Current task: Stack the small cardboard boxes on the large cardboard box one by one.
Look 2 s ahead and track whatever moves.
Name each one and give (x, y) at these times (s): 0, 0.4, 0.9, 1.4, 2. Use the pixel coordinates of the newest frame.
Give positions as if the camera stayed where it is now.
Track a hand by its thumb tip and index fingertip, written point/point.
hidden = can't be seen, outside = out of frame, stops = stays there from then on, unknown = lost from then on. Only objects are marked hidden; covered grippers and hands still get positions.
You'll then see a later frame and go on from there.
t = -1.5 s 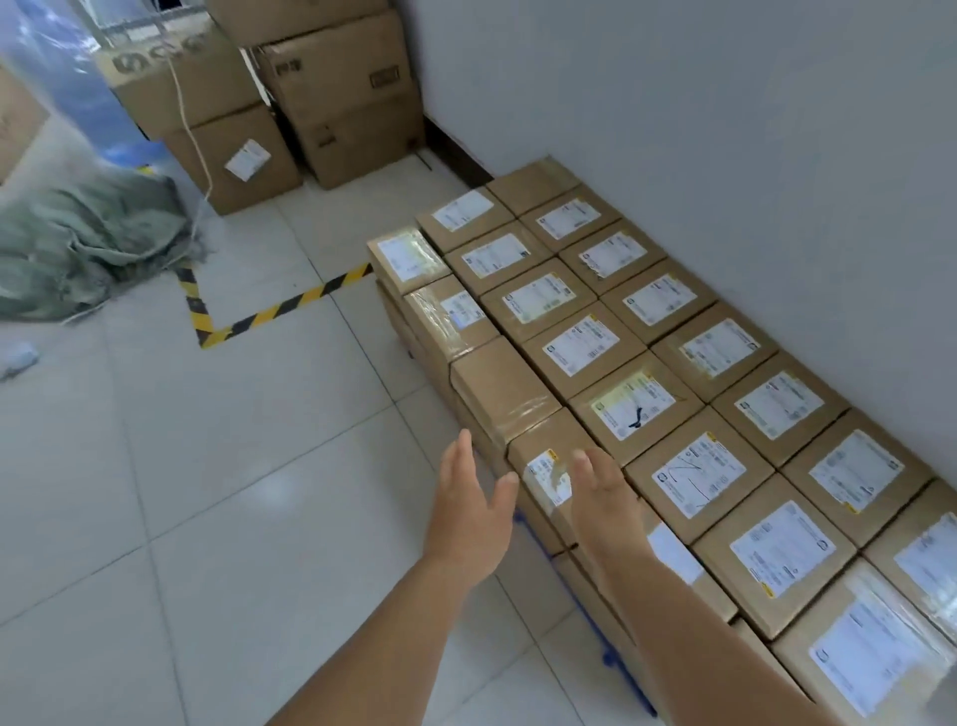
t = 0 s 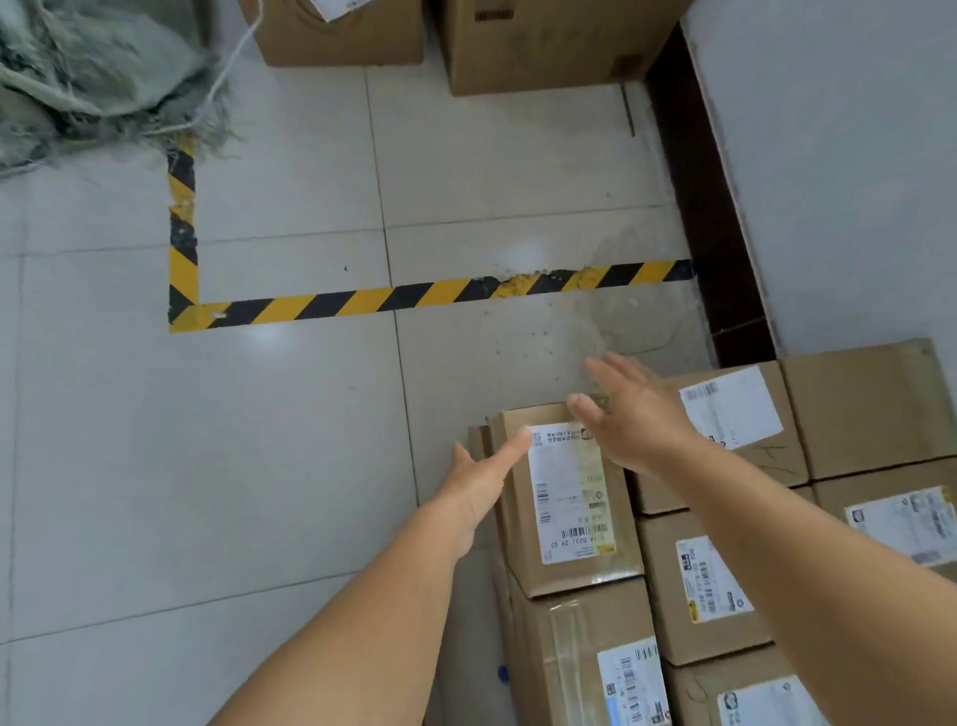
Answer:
small cardboard box with white label and yellowish tape: (567, 495) (572, 493) (579, 497) (573, 530) (573, 530)
left hand: (528, 424)/(458, 440) (560, 425)/(537, 436) (582, 420)/(564, 402) (748, 389)/(725, 328) (755, 395)/(747, 352)
right hand: (573, 390)/(584, 349) (554, 390)/(571, 377) (633, 380)/(633, 401) (777, 372)/(788, 336) (774, 367)/(785, 338)

